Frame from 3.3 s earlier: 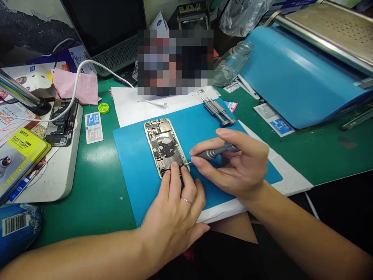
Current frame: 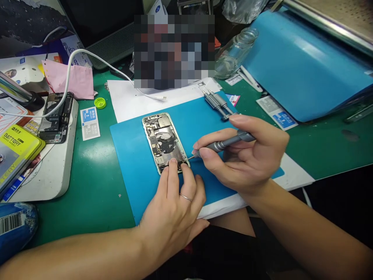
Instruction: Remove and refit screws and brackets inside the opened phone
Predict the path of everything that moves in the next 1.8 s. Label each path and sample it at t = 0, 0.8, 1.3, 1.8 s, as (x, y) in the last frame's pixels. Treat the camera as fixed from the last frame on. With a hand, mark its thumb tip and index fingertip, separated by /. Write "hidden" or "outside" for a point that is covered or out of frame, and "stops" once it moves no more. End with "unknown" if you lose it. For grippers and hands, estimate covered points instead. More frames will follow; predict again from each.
gray precision screwdriver: (220, 145) (223, 145) (232, 133) (242, 126)
left hand: (207, 218)/(199, 175) (207, 219)/(199, 176) (214, 229)/(202, 180) (181, 180)/(173, 156)
right hand: (198, 149)/(232, 121) (197, 151)/(239, 122) (207, 135)/(252, 98) (207, 137)/(261, 97)

